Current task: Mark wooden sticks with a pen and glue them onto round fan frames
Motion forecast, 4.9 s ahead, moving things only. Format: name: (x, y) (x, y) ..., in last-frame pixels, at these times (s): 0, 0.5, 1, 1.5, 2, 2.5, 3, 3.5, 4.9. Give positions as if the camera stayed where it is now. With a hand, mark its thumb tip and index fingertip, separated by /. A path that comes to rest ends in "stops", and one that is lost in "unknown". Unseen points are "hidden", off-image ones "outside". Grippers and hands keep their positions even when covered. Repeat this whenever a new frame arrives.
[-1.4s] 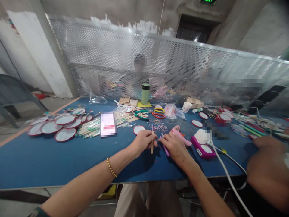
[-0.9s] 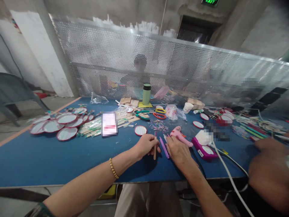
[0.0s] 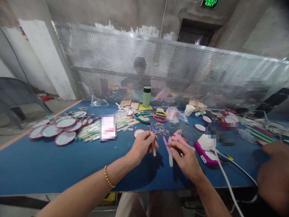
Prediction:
wooden stick: (153, 142) (159, 151) (161, 153) stops
white pen: (170, 154) (186, 143) (180, 153) stops
left hand: (159, 135)/(157, 140) (166, 141)/(164, 149) (168, 143)/(164, 153) (169, 142)/(164, 154) stops
right hand: (171, 147)/(166, 146) (174, 136)/(172, 137) (168, 143)/(166, 146) stops

